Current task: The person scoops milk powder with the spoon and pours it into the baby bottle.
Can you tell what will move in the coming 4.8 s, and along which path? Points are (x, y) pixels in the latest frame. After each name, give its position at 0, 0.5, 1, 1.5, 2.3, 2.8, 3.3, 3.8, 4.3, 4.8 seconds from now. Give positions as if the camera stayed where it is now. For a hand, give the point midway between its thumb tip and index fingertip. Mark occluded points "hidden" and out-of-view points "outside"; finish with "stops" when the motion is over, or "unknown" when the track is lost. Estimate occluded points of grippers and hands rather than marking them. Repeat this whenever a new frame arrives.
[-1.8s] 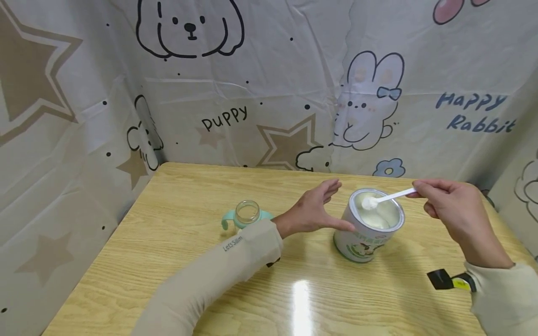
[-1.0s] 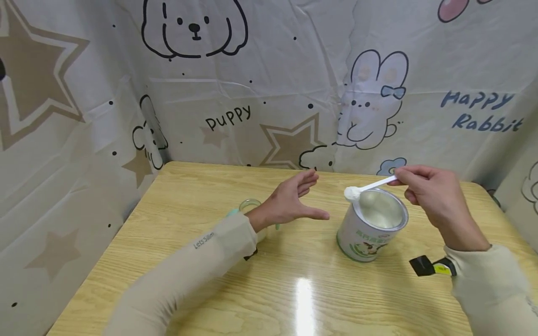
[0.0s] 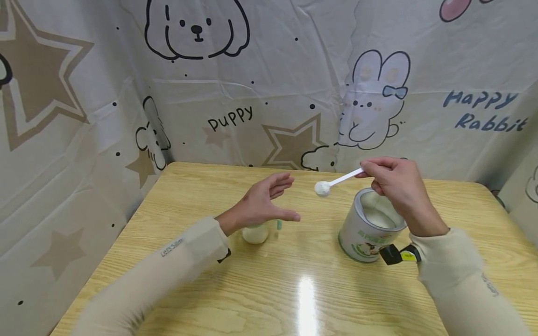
white plastic measuring spoon: (340, 180) (323, 178) (304, 178) (284, 183) (268, 194) (263, 206) (263, 208) (266, 206) (273, 196) (304, 185)
left hand: (294, 194) (275, 195) (263, 198) (256, 206) (258, 210) (257, 210) (257, 211) (257, 211) (257, 207) (269, 198)
right hand: (358, 164) (342, 162) (322, 162) (302, 167) (284, 180) (273, 194) (278, 202) (283, 204) (293, 188) (325, 176)

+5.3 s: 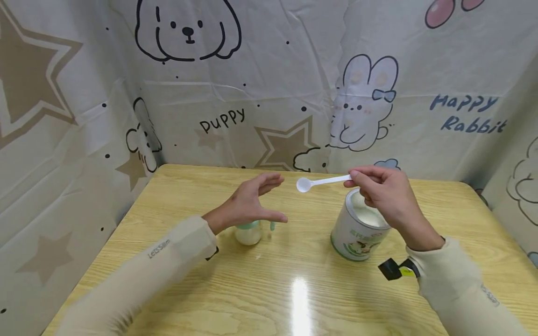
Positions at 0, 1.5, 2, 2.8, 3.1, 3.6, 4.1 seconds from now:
white plastic measuring spoon: (324, 181) (390, 193) (385, 208) (374, 209) (367, 204) (373, 208) (386, 206)
left hand: (283, 196) (338, 207) (350, 208) (363, 213) stops
right hand: (346, 174) (406, 185) (393, 192) (372, 198) (366, 201) (386, 193) (404, 198)

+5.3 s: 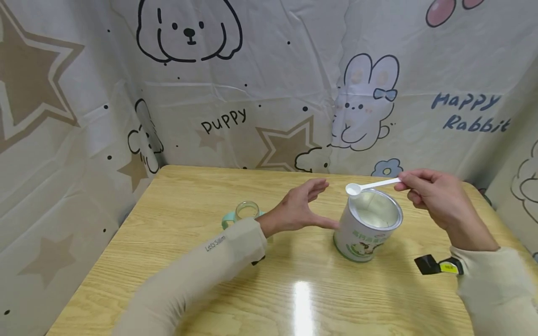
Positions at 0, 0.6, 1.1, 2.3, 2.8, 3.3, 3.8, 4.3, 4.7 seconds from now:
white plastic measuring spoon: (374, 185) (346, 179) (321, 179) (268, 194) (263, 204) (265, 208) (267, 204) (277, 199) (291, 196)
left hand: (330, 200) (307, 194) (286, 194) (252, 211) stops
right hand: (393, 178) (366, 171) (341, 169) (287, 185) (280, 205) (282, 209) (286, 200) (298, 193) (312, 190)

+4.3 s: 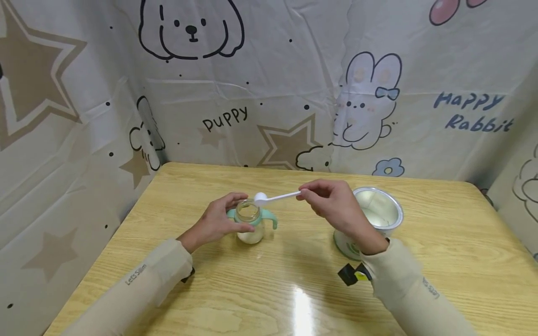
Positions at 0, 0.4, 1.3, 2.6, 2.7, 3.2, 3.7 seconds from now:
white plastic measuring spoon: (278, 197) (292, 195) (317, 193) (375, 194) (380, 194) (385, 206) (381, 210)
right hand: (299, 192) (313, 188) (339, 188) (398, 192) (403, 193) (405, 198) (395, 198)

